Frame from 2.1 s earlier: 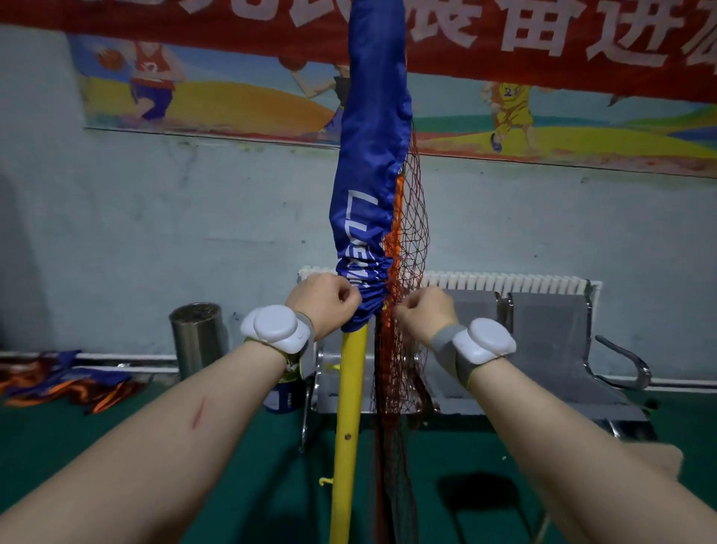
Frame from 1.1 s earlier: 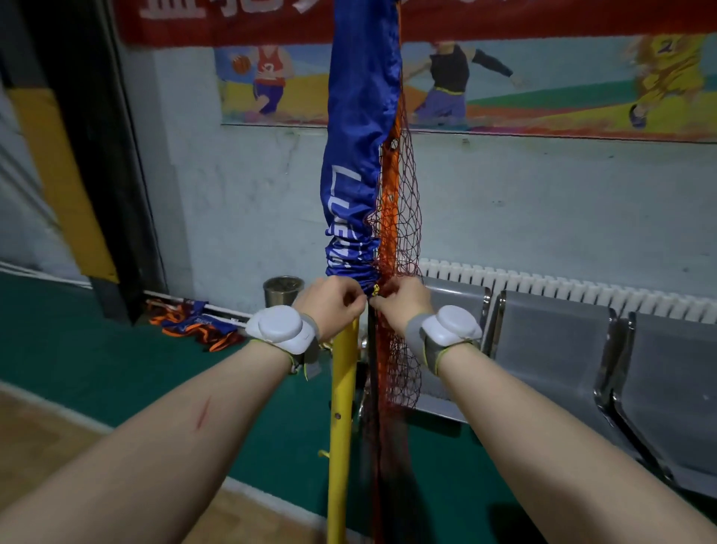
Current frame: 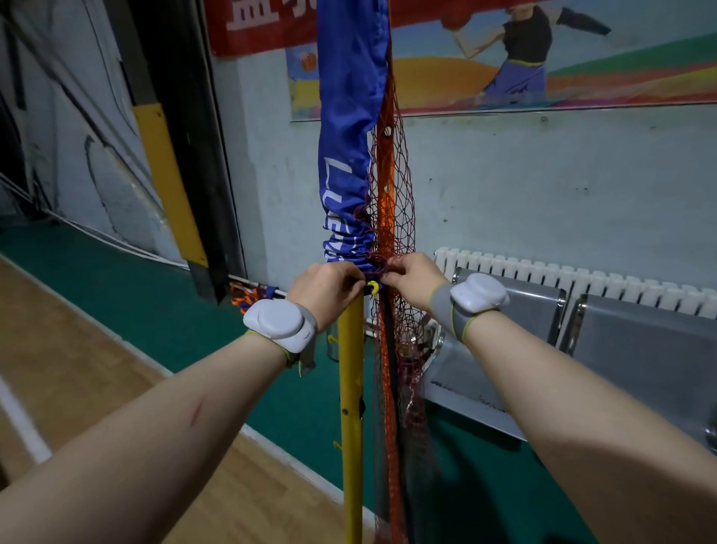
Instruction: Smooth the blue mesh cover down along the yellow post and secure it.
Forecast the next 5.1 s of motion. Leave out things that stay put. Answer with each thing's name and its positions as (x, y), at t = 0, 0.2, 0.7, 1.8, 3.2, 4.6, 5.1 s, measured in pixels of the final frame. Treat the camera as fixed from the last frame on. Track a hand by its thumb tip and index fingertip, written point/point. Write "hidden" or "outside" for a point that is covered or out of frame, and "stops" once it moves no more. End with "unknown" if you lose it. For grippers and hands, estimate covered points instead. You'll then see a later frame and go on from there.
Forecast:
blue fabric post sleeve: (350, 146) (347, 141) (349, 145) (346, 146) (348, 144) (351, 175) (357, 175)
left hand: (363, 276)/(362, 272) (361, 277)/(362, 272) (364, 273)/(364, 274) (366, 276)/(363, 274) (373, 274)/(372, 276) (354, 295)/(341, 286) (355, 312)/(340, 310)
right hand: (382, 271)/(383, 260) (382, 276)/(382, 266) (381, 276)/(386, 262) (377, 290)/(383, 287) (378, 291)/(381, 283) (377, 298)/(379, 306) (376, 313)/(378, 318)

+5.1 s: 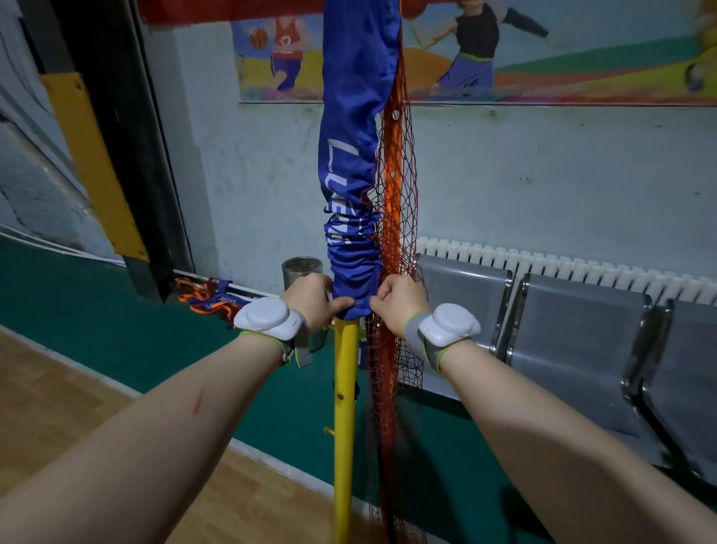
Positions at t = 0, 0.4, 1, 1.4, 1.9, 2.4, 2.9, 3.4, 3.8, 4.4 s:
blue fabric post sleeve: (353, 159) (355, 151) (352, 159) (351, 166) (350, 167) (351, 175) (350, 177) (350, 186) (351, 182) (352, 176)
left hand: (353, 297)/(336, 297) (350, 295)/(332, 288) (350, 297)/(337, 284) (344, 298)/(333, 286) (321, 268)/(330, 275) (328, 283)/(327, 284) (356, 292)/(331, 283) (356, 317)/(330, 294) (354, 300)/(338, 286) (352, 277)/(340, 269)
right hand: (375, 297)/(379, 302) (399, 283)/(402, 276) (383, 289)/(380, 291) (384, 304)/(377, 308) (376, 280)/(371, 274) (384, 289)/(379, 295) (380, 287)/(378, 294) (368, 324)/(374, 332) (374, 290)/(373, 301) (382, 280)/(382, 289)

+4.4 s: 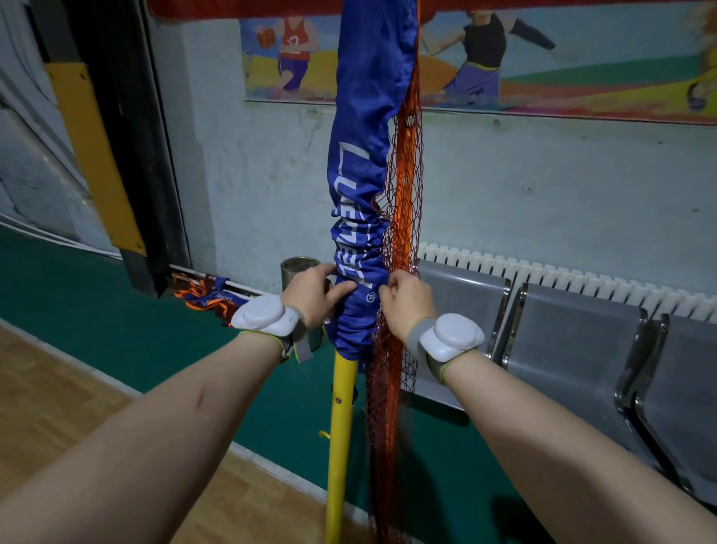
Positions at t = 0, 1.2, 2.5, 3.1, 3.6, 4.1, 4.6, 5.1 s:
blue fabric post sleeve: (361, 179) (369, 183) (376, 197) (386, 205) (392, 209) (393, 221) (396, 226) (397, 247)
orange-red ball net: (399, 271) (398, 276) (383, 314) (378, 330) (370, 333) (368, 339) (379, 343) (379, 357)
left hand: (356, 281)/(344, 273) (358, 317)/(338, 297) (302, 325)/(308, 330) (320, 312)/(325, 317) (326, 314)/(329, 320) (315, 331)/(319, 332) (323, 333)/(327, 334) (330, 354)/(313, 360)
right hand: (386, 285)/(385, 294) (371, 308)/(375, 312) (358, 336)/(372, 326) (333, 347)/(320, 361) (332, 346)/(317, 350) (325, 355)/(311, 355) (345, 361)/(334, 366) (338, 373)/(322, 383)

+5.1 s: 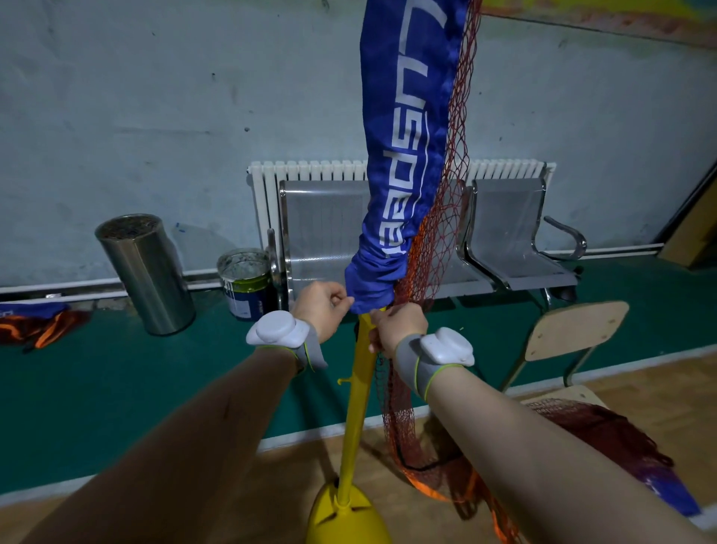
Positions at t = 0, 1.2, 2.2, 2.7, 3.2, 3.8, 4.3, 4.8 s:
blue fabric post sleeve: (406, 151) (406, 182) (404, 185) (401, 179) (396, 185) (361, 195) (356, 200) (371, 196)
orange-red ball net: (423, 275) (420, 289) (418, 282) (417, 283) (417, 288) (414, 283) (402, 284) (409, 279)
left hand: (348, 298)/(341, 311) (349, 311)/(348, 307) (351, 294)/(350, 304) (353, 298)/(345, 315) (345, 325)/(346, 335) (349, 337)/(348, 339) (342, 334)/(354, 332) (343, 330)/(356, 335)
right hand: (374, 311)/(376, 328) (369, 322)/(381, 337) (384, 297)/(388, 300) (385, 305)/(388, 307) (396, 332)/(386, 337) (405, 324)/(407, 318) (383, 313)/(376, 309) (383, 312)/(379, 306)

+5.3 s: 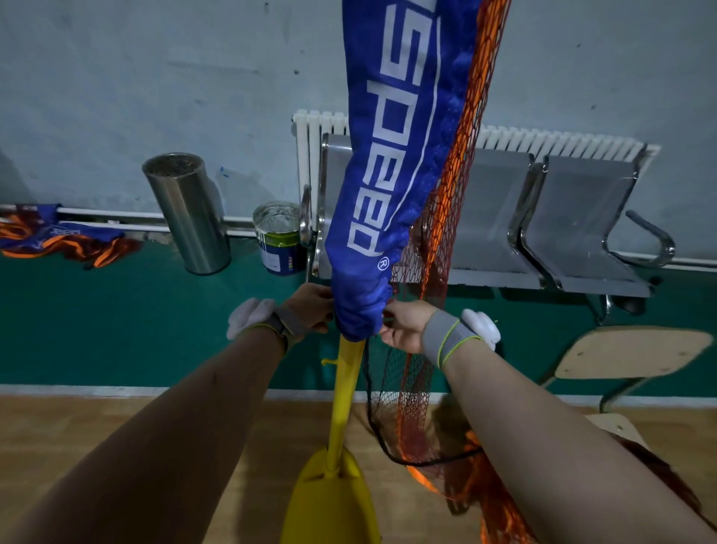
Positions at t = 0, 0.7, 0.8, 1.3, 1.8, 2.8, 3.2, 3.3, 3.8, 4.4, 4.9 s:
blue fabric post sleeve: (392, 163) (398, 182) (399, 180) (396, 190) (394, 200) (392, 186) (383, 187) (380, 181) (373, 176) (374, 214) (374, 214)
orange-red ball net: (423, 275) (428, 282) (429, 283) (419, 298) (419, 304) (421, 298) (417, 305) (416, 303) (427, 303) (435, 293) (460, 296)
left hand: (338, 306)/(338, 312) (337, 323)/(332, 336) (337, 326)/(336, 336) (330, 341)/(332, 332) (349, 348)/(342, 336) (350, 346)/(340, 330) (356, 360)/(350, 370) (363, 360)/(359, 372) (415, 358)/(405, 338) (454, 342)/(460, 353) (411, 376)/(414, 391)
right hand: (381, 311)/(383, 310) (380, 325)/(373, 322) (382, 328)/(374, 325) (373, 345)/(370, 335) (375, 337)/(374, 326) (382, 349)/(379, 351) (411, 350)/(446, 333) (409, 343)/(454, 317) (444, 339)/(448, 344) (465, 359)/(457, 356) (543, 331)/(530, 331)

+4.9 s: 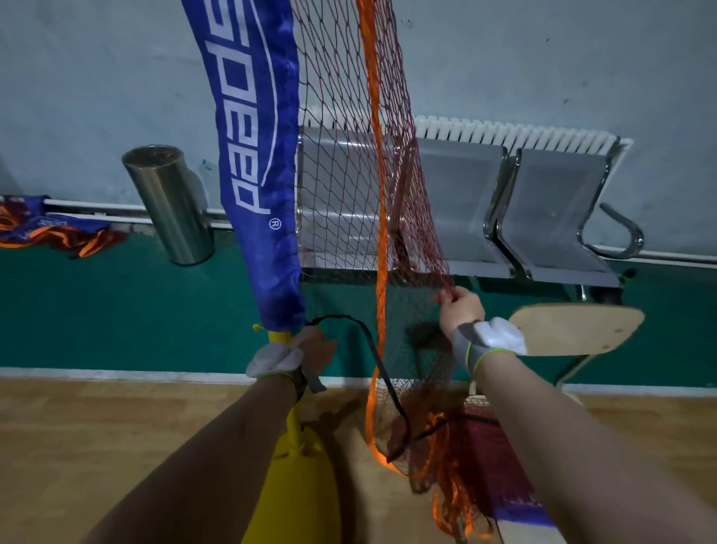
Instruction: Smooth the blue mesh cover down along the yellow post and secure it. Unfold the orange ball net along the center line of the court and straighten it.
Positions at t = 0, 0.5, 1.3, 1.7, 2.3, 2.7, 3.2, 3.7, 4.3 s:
orange-red ball net: (379, 264) (374, 265) (362, 267) (351, 274) (311, 322) (306, 361) (304, 364) (290, 402) (293, 449)
left hand: (331, 338)/(328, 349) (335, 321)/(322, 327) (318, 316)/(328, 321) (306, 339)/(319, 355) (298, 400)/(295, 419) (294, 436)/(286, 463) (274, 513)/(316, 476) outside outside
right hand: (451, 294)/(443, 297) (444, 282)/(435, 284) (423, 286)/(415, 288) (389, 320)/(396, 314) (314, 435)/(305, 440) (278, 487)/(294, 469) (300, 518)/(303, 506) outside outside

